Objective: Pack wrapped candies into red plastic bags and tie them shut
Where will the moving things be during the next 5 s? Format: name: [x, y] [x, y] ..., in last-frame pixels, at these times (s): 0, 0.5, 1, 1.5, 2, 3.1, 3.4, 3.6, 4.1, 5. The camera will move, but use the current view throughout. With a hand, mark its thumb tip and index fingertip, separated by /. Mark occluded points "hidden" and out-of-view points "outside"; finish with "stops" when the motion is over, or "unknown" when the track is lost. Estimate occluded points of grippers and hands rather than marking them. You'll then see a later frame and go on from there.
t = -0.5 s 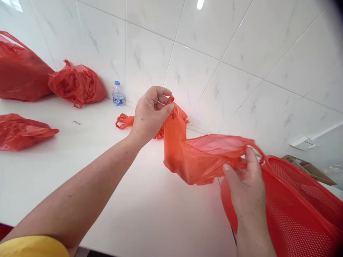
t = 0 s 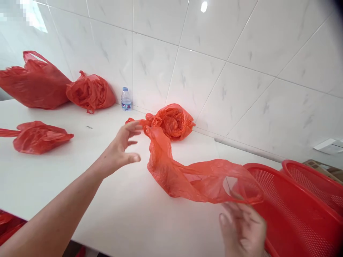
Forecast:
red plastic bag: [182, 177] [181, 175] [184, 163] [183, 170] [181, 168] [181, 177] [185, 180] [183, 177] [180, 177] [184, 179]
left hand: [145, 156]/[141, 125] [173, 171]/[177, 161] [175, 153]/[177, 150] [174, 150]/[178, 150] [169, 148]/[170, 147] [179, 163]/[179, 153] [185, 169]/[190, 159] [177, 159]/[179, 164] [173, 152]/[176, 156] [175, 164]/[181, 164]

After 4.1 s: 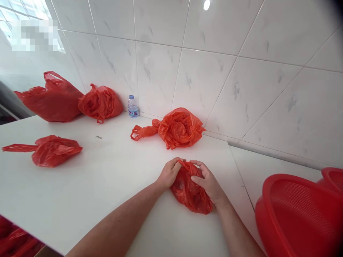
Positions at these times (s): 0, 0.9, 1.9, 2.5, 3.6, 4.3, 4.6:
red plastic bag: [191, 189] [196, 191] [199, 172] [179, 171] [108, 156] stops
red plastic bag: [146, 131] [146, 131] [146, 131] [146, 131] [146, 131] [145, 124] [161, 122]
left hand: [181, 161]/[185, 166] [185, 175]/[191, 176] [193, 172]/[187, 150] [174, 165]/[171, 165] [94, 137]/[79, 131] [150, 138]/[149, 134] [173, 152]/[172, 137]
right hand: [193, 176]/[191, 162] [202, 172]/[198, 165] [246, 166]/[222, 155] [214, 163]/[208, 159] [210, 163]/[206, 159] [212, 162]/[206, 158] [209, 164]/[204, 158]

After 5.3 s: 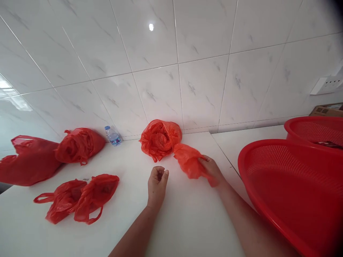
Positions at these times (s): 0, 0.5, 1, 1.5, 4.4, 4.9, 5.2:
red plastic bag: [191, 161] [179, 172] [183, 163] [184, 160] [195, 198] [194, 188] [197, 189]
left hand: [167, 172]/[165, 172] [166, 176]/[168, 176] [159, 170]/[156, 164] [151, 167]/[151, 168] [168, 195]/[182, 173] unknown
right hand: [197, 159]/[196, 160] [185, 179]/[185, 173] [201, 154]/[201, 156] [209, 152]/[208, 151] [221, 208]/[208, 189] [217, 163]/[212, 161] [207, 177]/[207, 176]

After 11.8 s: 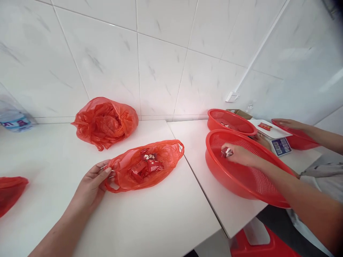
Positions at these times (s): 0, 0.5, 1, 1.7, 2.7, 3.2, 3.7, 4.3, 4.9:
red candy packet with white lettering: [227, 152] [168, 155] [148, 164] [153, 162] [157, 167] [156, 169] stops
right hand: [227, 154]/[226, 153] [173, 161]/[167, 154] [157, 152]/[156, 153] [160, 163]/[159, 160] [159, 159]/[156, 155] [146, 152]/[143, 154] [143, 146]/[145, 152] [147, 154]/[145, 152] [142, 150]/[140, 147]

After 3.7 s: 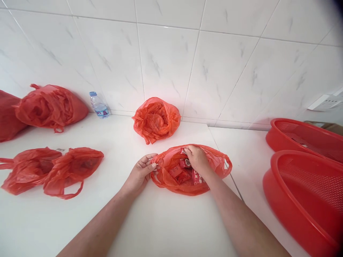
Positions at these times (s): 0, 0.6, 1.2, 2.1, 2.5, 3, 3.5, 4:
dark brown wrapped candy: [185, 162] [188, 160] [189, 163] [180, 158] [189, 158] stops
red and yellow wrapped candy: hidden [179, 173] [179, 173] [179, 173] [177, 174] [186, 162] [179, 175] [179, 175]
left hand: [157, 164]/[158, 155] [156, 164]/[157, 156] [157, 164]/[158, 156] [157, 164]/[157, 156] [157, 164]/[157, 156] [157, 164]/[158, 156] [157, 165]/[157, 157] [155, 163]/[148, 153]
right hand: [186, 148]/[186, 155] [189, 158]/[187, 155] [186, 153]/[183, 149] [188, 161]/[186, 161] [186, 172]/[176, 173] [190, 160]/[187, 157] [202, 182]/[199, 175] [196, 181]/[200, 176]

